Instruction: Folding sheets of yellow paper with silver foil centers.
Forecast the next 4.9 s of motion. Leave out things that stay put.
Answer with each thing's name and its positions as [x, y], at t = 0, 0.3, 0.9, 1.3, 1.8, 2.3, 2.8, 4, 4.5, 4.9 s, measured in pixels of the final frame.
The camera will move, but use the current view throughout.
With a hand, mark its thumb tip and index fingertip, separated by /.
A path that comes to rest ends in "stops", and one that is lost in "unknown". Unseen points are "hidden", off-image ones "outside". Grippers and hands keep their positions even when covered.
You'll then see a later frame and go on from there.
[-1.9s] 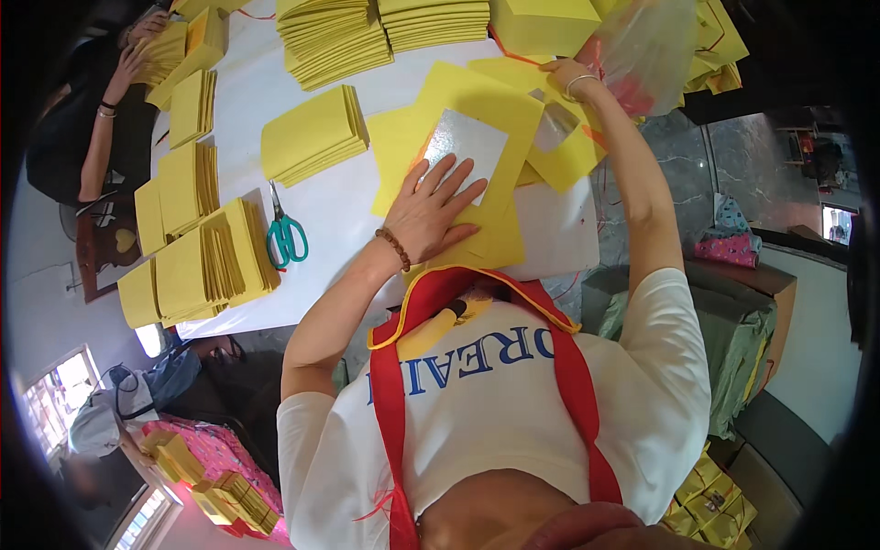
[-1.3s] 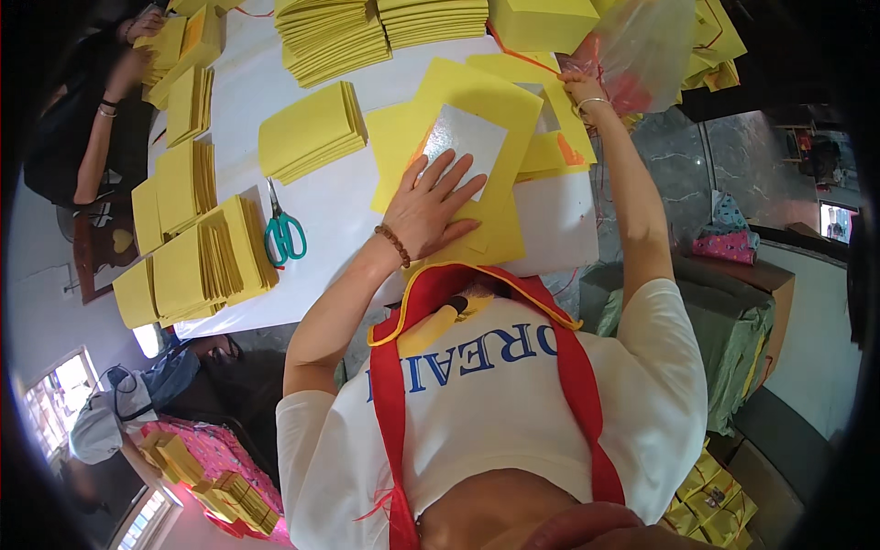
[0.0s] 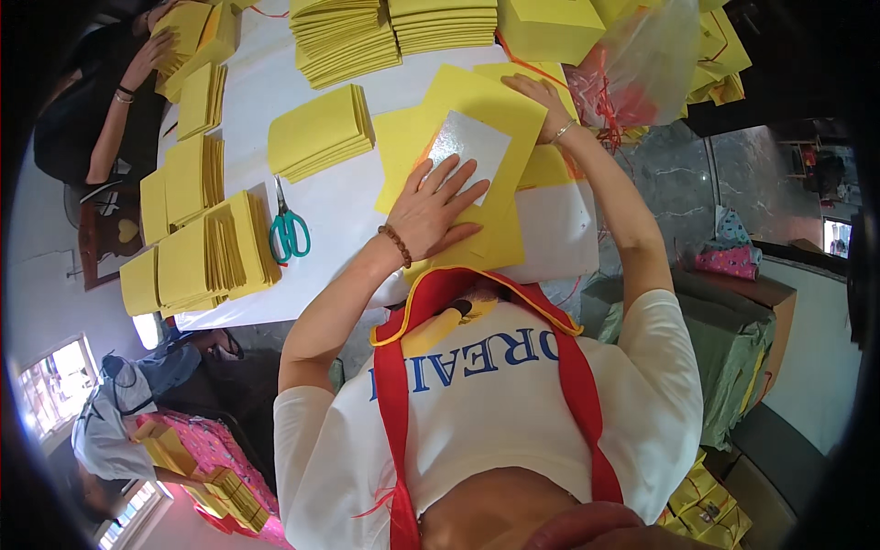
stack of yellow foil-centered sheets: [462, 162] [464, 160] [467, 163] [466, 177] [456, 185] [459, 187] [453, 190] [435, 199] [476, 178] [473, 173]
loose yellow foil-centered sheet: [550, 121] [552, 102] [542, 128] stops
left hand: [473, 228]/[483, 183] [475, 229]/[486, 183] [451, 195]/[458, 167] [392, 185]/[378, 157] [422, 214]/[384, 178] [409, 205]/[388, 181] [421, 212]/[397, 183] [383, 210]/[402, 191] [429, 174]/[438, 162] [436, 161]/[438, 149]
right hand: [511, 120]/[499, 87] [494, 108]/[485, 74] [546, 88]/[532, 81] [516, 97]/[506, 76] [482, 110]/[474, 80] [508, 170]/[516, 140] [492, 189]/[501, 155] [480, 224]/[505, 163] [508, 188]/[517, 156] [506, 181]/[514, 153]

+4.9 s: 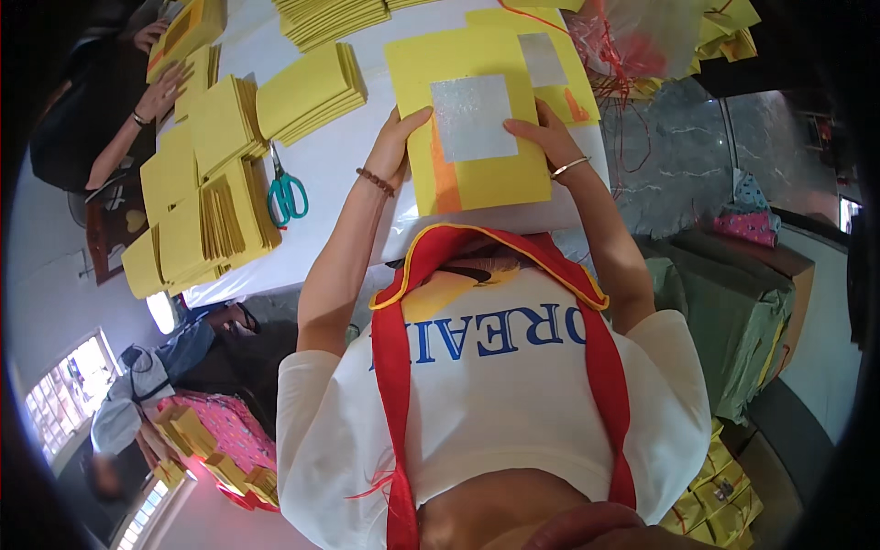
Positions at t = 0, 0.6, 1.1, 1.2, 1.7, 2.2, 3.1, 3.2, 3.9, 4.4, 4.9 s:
left hand: [427, 109]/[431, 99] [406, 113]/[400, 105] [387, 145]/[410, 124] [388, 146]/[408, 123] [390, 158]/[390, 128] [448, 208]/[455, 189] [444, 207]/[449, 195] [442, 208]/[447, 194] [443, 206]/[447, 190] [436, 182]/[436, 176] [432, 179]/[434, 172]
right hand: [505, 125]/[513, 99] [531, 118]/[535, 89] [534, 137]/[533, 99] [539, 131]/[533, 96] [560, 135]/[551, 96] [519, 197]/[508, 159] [518, 191]/[508, 158] [519, 189]/[509, 156] [523, 193]/[514, 156] [535, 185]/[524, 147] [536, 181]/[525, 145]

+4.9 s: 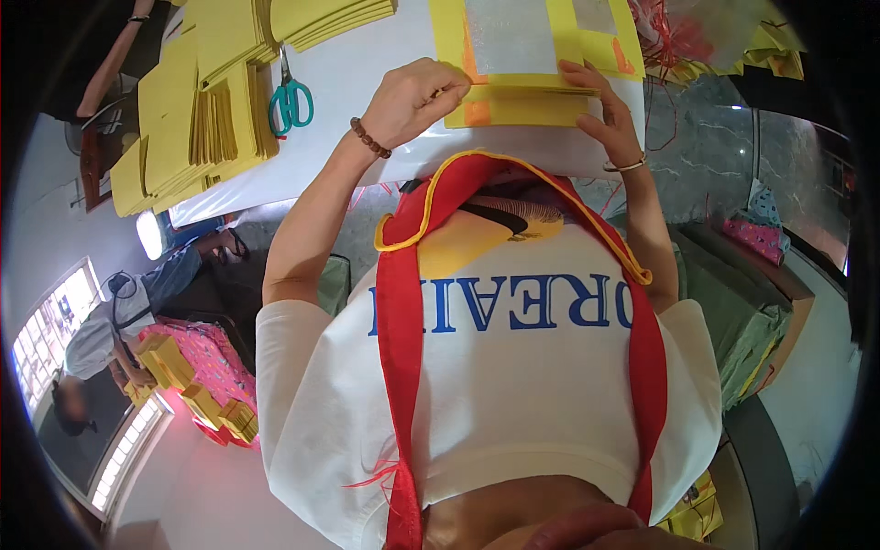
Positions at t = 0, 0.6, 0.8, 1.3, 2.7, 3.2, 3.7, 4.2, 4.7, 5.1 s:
yellow foil paper bundle 1: [509, 40] [510, 31] [513, 29] [517, 80] [510, 34] [515, 41] [507, 34] outside outside outside
left hand: [460, 91]/[463, 86] [459, 86]/[466, 38] [434, 76]/[470, 43] [451, 113]/[475, 87] [536, 70]/[545, 28] [539, 87]/[545, 41] [533, 73]/[547, 42] [307, 9]/outside [339, 25]/outside [338, 25]/outside
right hand: [573, 118]/[566, 79] [571, 100]/[568, 76] [566, 100]/[574, 63] [564, 125]/[563, 99] [567, 66]/[571, 52] [549, 118]/[545, 85] [626, 84]/[617, 65] [623, 93]/[616, 80] [610, 98]/[605, 86] [600, 89]/[599, 71]

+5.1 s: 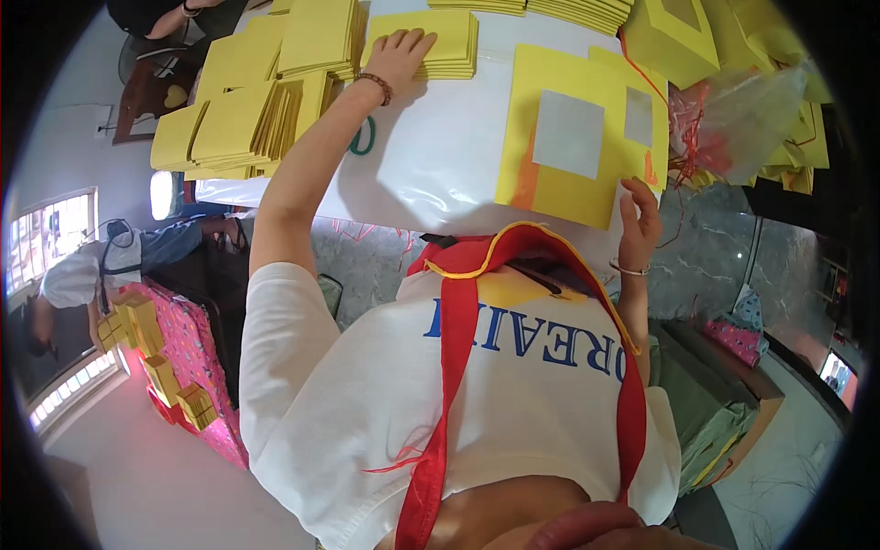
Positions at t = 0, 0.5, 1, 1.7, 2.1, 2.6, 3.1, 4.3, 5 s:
yellow foil paper bundle 2: hidden hidden [569, 142] [570, 138] [570, 138] [571, 129] [560, 182] [565, 136] [564, 148]
left hand: [415, 68]/[432, 34] [489, 137]/[513, 112] [520, 192]/[527, 183] [518, 175]/[521, 178] [517, 171]/[519, 175] [509, 169]/[533, 137] [495, 184]/[519, 173] [523, 135]/[515, 82] [558, 210]/[581, 168]
right hand: [626, 197]/[628, 181] [606, 191]/[608, 178] [608, 190]/[607, 179] [635, 192]/[609, 179] [631, 195]/[612, 178] [604, 188]/[608, 174] [589, 222]/[590, 200] [594, 169]/[606, 148] [565, 220]/[577, 184]

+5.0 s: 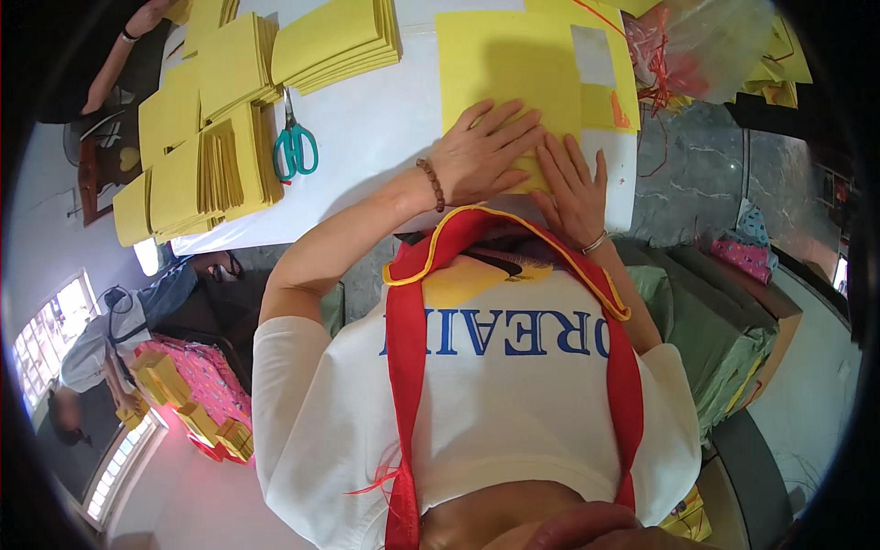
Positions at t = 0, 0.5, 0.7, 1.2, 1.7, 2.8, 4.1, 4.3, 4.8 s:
yellow foil paper bundle 2: [510, 117] [512, 107] [506, 86] [331, 30] [338, 33] [330, 37] stops
yellow foil paper bundle 3: hidden hidden hidden hidden hidden hidden [511, 101] [513, 99] [515, 141]
left hand: [523, 180]/[537, 130] [514, 147]/[536, 115] [482, 113]/[517, 84] [321, 47]/[336, 21] [340, 73]/[349, 36] [476, 182]/[484, 160] [468, 152]/[472, 152] [471, 164]/[481, 142] [442, 162]/[483, 150]
right hand: [533, 188]/[538, 147] [617, 158]/[601, 131] [629, 153]/[612, 127] [592, 154]/[583, 139] [589, 156]/[585, 142] [577, 149]/[572, 135] [578, 152]/[571, 134] [566, 149]/[569, 132] [561, 171]/[563, 148]

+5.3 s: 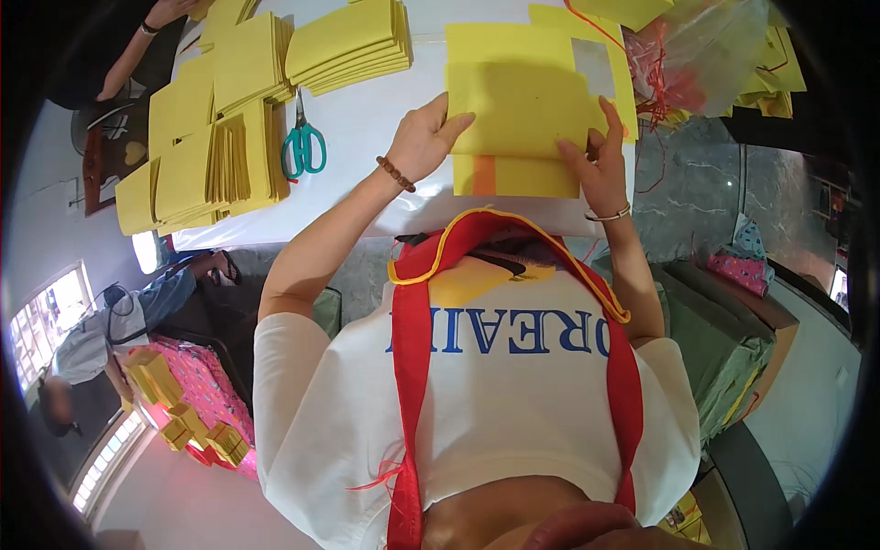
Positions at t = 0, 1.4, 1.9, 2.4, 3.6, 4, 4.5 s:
yellow foil paper bundle 3: [516, 110] [514, 110] [514, 106] [351, 8] [343, 29] [342, 38] [342, 38]
left hand: [469, 119]/[459, 114] [519, 184]/[532, 130] [512, 149]/[536, 117] [353, 30]/outside [347, 66]/[364, 17] [478, 195]/[492, 162] [480, 157]/[479, 155]
right hand: [564, 139]/[570, 116] [548, 171]/[558, 136] [556, 177]/[550, 145] [612, 156]/[596, 136] [572, 159]/[574, 142] [564, 153]/[563, 143] [594, 139]/[567, 141]

